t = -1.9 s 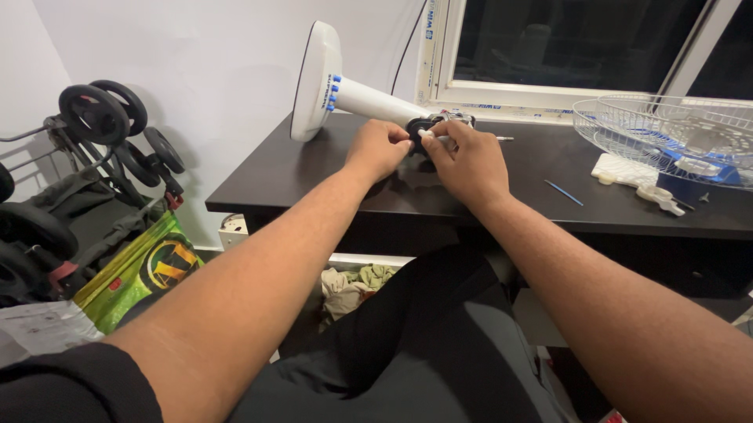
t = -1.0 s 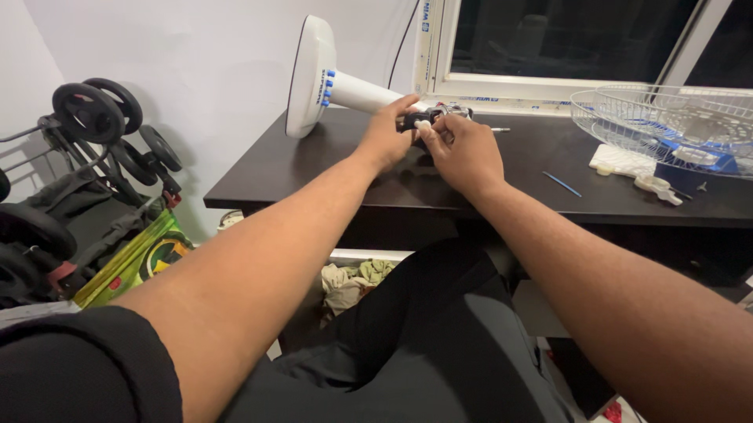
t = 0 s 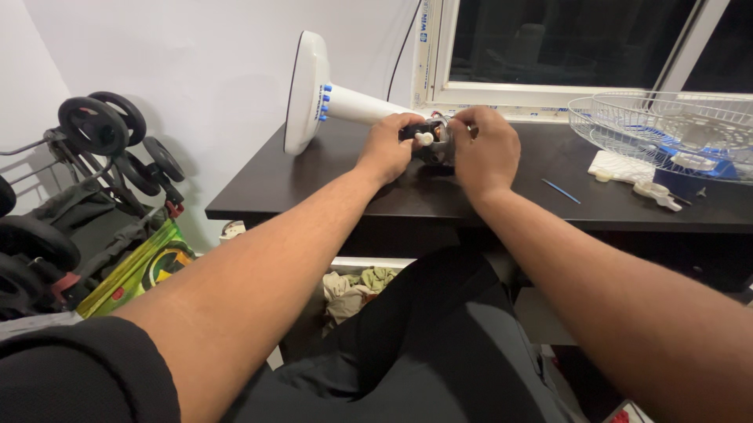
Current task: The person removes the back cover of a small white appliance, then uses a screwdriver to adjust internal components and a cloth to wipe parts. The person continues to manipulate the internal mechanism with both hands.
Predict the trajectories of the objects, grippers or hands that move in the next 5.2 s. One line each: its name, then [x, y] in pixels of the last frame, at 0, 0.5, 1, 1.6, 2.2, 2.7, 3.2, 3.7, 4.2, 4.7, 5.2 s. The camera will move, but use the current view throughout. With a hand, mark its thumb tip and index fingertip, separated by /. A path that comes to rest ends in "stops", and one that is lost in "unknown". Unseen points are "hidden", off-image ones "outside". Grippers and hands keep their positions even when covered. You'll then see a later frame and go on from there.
left hand: [415, 140]/[421, 121] [422, 142]/[420, 123] [421, 143]/[422, 123] [416, 144]/[421, 115] [416, 144]/[420, 117] [423, 150]/[423, 121] [424, 158]/[427, 121] [423, 150]/[424, 120] stops
right hand: [453, 121]/[460, 123] [433, 132]/[435, 126] [430, 134]/[434, 130] [431, 135]/[433, 128] [430, 130]/[437, 129] [432, 134]/[434, 128] [431, 135]/[433, 124] [431, 137]/[428, 127] [430, 136]/[430, 128] [433, 138]/[433, 129] [447, 130]/[452, 134]

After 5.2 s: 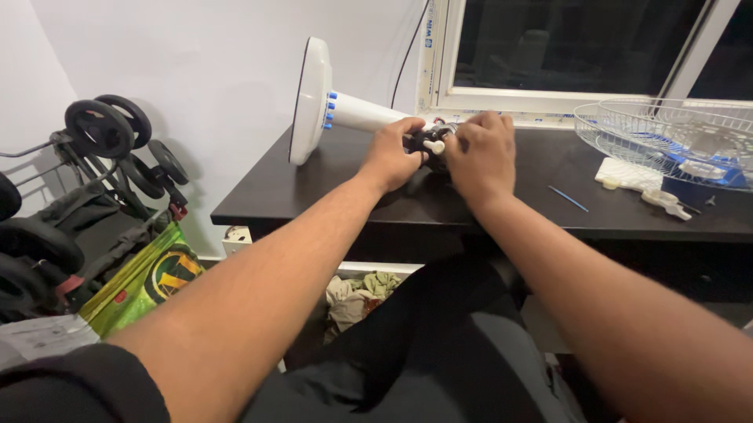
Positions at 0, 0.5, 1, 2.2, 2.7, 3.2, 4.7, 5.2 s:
thin blue screwdriver: [568, 199] [572, 202] [573, 218] [450, 133] [450, 132] [446, 135] [446, 133] hidden
right hand: [451, 136]/[456, 140] [564, 226]/[580, 206] [596, 226]/[592, 216] [450, 134]/[453, 131] stops

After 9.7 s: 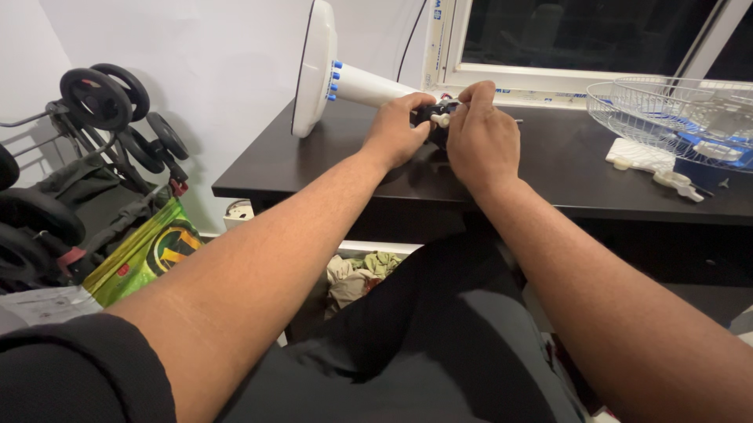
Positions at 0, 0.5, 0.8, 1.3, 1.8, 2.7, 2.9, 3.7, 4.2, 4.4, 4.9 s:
left hand: [430, 125]/[434, 101] [435, 108]/[440, 101] [439, 108]/[440, 101] [442, 112]/[450, 109] [445, 112]/[450, 108] [443, 112]/[445, 112] [443, 111]/[445, 111] [435, 138]/[439, 100] [428, 125]/[434, 98] [428, 126]/[435, 98] [433, 127]/[429, 92]
right hand: [461, 104]/[471, 100] [457, 106]/[460, 107] [460, 110]/[462, 100] [464, 107]/[466, 103] [461, 106]/[469, 98] [465, 103]/[474, 95] [462, 111]/[466, 109] [463, 114]/[461, 116] [447, 116]/[447, 115] [445, 117]/[446, 112] [478, 103]/[477, 110]

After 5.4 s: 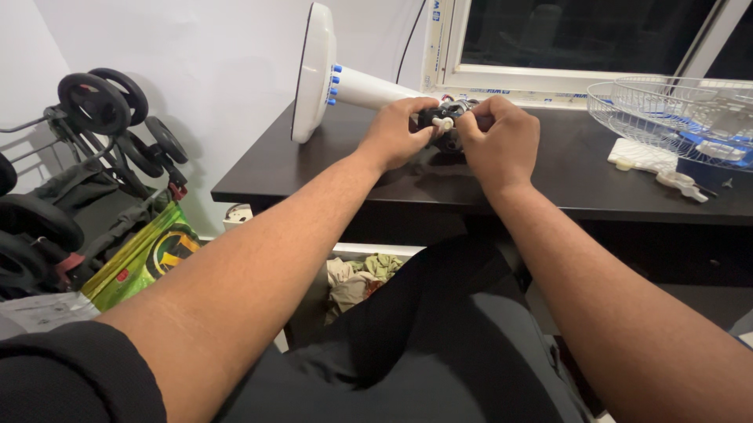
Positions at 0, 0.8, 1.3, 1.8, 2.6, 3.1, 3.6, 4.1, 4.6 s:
left hand: [439, 133]/[435, 103] [434, 131]/[439, 104] [438, 135]/[440, 110] [442, 136]/[443, 111] stops

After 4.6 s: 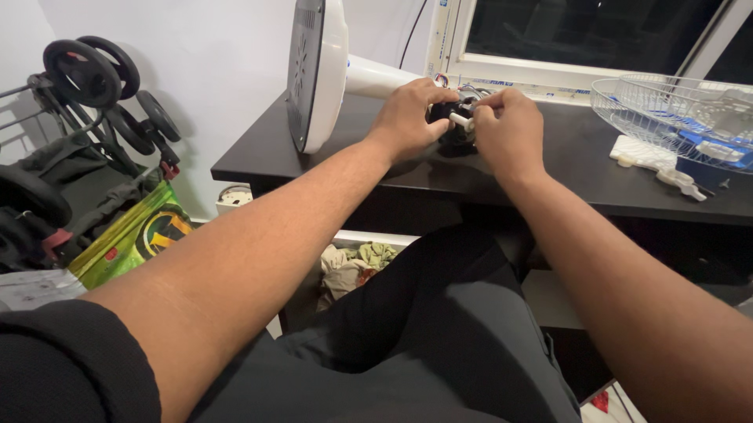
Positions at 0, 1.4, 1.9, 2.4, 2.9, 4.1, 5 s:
right hand: [483, 105]/[481, 106] [479, 107]/[479, 116] [491, 107]/[485, 110] [488, 109]/[486, 113] [487, 110]/[483, 111] [479, 117]/[492, 119] [483, 115]/[491, 118]

